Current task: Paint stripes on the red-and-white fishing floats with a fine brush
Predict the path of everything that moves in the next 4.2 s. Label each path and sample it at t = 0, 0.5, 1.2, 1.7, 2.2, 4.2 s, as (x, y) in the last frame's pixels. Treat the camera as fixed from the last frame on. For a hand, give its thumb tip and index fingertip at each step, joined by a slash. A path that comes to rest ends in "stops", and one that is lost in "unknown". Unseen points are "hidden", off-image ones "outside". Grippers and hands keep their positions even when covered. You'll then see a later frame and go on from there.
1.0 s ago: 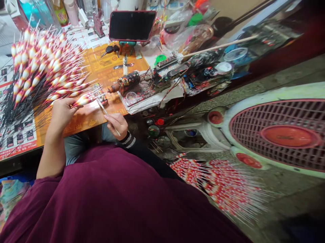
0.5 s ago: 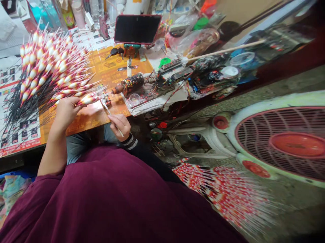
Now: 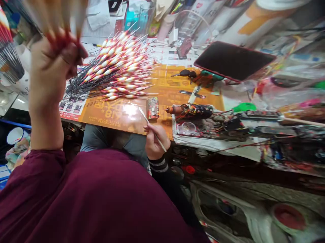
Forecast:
fine paintbrush: (152, 130) (151, 121) (150, 125) stops
bunch of red-and-white floats: (61, 24) (33, 38) (25, 16) outside outside outside
left hand: (79, 46)/(82, 53) (53, 47)/(69, 60) (51, 74)/(68, 81) outside (1, 60)/(7, 69) (0, 57)/(8, 63)
right hand: (149, 130)/(145, 126) (150, 122)/(148, 119) (148, 125)/(147, 121) stops

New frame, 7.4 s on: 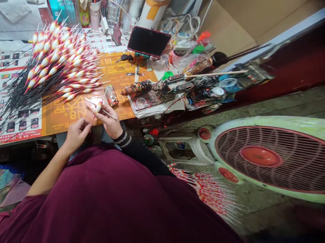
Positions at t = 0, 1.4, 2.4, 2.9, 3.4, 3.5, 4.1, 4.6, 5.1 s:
fine paintbrush: (103, 110) (106, 115) (105, 122) (104, 121) (103, 121) (102, 121) (161, 116) (189, 113) (199, 119)
single red-and-white float: (99, 107) (101, 111) outside hidden hidden hidden hidden hidden hidden
left hand: (92, 125)/(90, 128) (94, 130)/(93, 132) outside unknown
right hand: (94, 114)/(97, 109) (97, 118)/(102, 112) (99, 128)/(105, 121) (99, 128)/(105, 121) (99, 126)/(102, 121) (100, 124)/(100, 120) (165, 117)/(157, 111) (196, 118)/(187, 110) (207, 123)/(195, 114)

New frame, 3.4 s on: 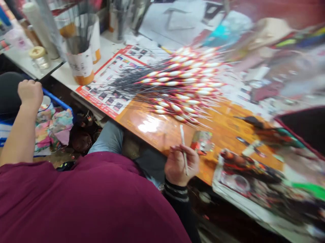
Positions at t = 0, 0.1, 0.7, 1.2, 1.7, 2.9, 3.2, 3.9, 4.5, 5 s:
fine paintbrush: (184, 150) (185, 149) (288, 224) outside outside outside outside outside outside outside
right hand: (176, 150)/(180, 148) (181, 149)/(179, 145) (302, 235)/(279, 211) outside outside outside outside outside outside outside

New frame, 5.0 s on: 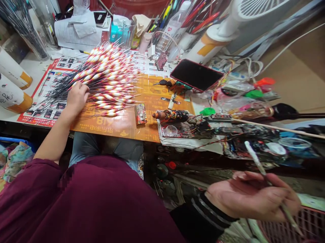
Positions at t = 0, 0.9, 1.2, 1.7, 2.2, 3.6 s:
bunch of red-and-white floats: hidden (88, 73) (90, 75) (92, 73) (97, 64) (119, 47)
left hand: (89, 95)/(89, 93) (81, 79)/(66, 87) (80, 84)/(66, 92) (88, 81)/(85, 86) (91, 81)/(92, 71) (102, 58)/(99, 60)

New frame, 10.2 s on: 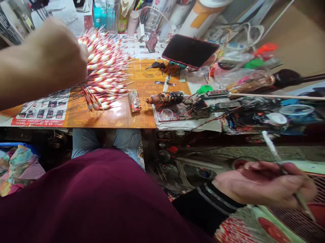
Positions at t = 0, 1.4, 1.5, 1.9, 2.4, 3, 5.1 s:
fine paintbrush: (288, 175) (277, 165) (277, 165) (270, 161) (265, 159) (267, 159) outside
left hand: (92, 65)/(67, 71) (102, 97)/(104, 83) (104, 95)/(104, 79) (102, 105)/(99, 88) (89, 105)/(85, 106) (91, 109)/(88, 109) unknown
right hand: (294, 180)/(279, 170) (287, 171)/(274, 160) (284, 170)/(272, 160) (278, 166)/(267, 157) (276, 163)/(263, 154) (277, 166)/(263, 155) outside

